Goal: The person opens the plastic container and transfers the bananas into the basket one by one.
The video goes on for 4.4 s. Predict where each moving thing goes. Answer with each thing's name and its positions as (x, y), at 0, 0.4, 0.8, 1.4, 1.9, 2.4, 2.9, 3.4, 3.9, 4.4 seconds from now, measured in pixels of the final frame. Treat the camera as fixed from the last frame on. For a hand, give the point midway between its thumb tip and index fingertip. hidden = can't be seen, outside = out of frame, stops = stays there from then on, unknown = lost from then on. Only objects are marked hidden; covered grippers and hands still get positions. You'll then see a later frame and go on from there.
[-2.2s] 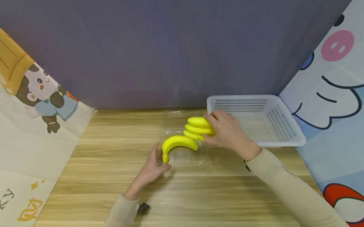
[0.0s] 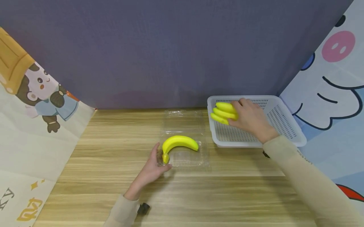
bunch of three yellow bananas: (229, 113) (234, 113) (238, 113) (246, 117) (251, 122) stops
right hand: (233, 111) (238, 110) (241, 111) (248, 115) (253, 121) (253, 120) (250, 117) (243, 115) (235, 115) (227, 120)

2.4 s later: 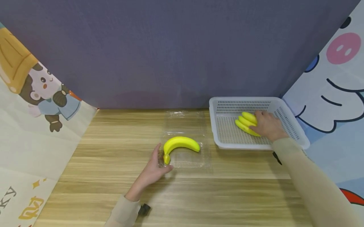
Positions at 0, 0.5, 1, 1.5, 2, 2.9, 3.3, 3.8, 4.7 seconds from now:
right hand: (255, 121) (252, 118) (245, 117) (238, 116) (229, 122) (212, 132) (205, 135) (198, 137) (187, 136)

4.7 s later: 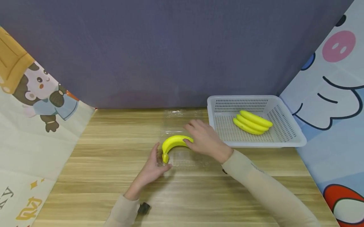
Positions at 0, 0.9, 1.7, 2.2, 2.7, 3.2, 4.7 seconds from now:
right hand: (186, 134) (176, 135) (175, 142) (176, 144) (180, 143) (180, 145) (181, 142)

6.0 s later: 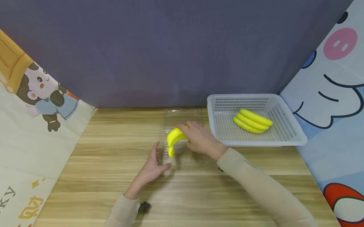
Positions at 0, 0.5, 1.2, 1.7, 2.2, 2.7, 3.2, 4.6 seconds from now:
single curved yellow banana: (182, 133) (184, 129) (193, 123) (201, 120) (208, 118) (215, 115) (221, 114) (235, 123)
right hand: (185, 134) (189, 130) (198, 125) (206, 121) (214, 119) (221, 117) (227, 116) (240, 122)

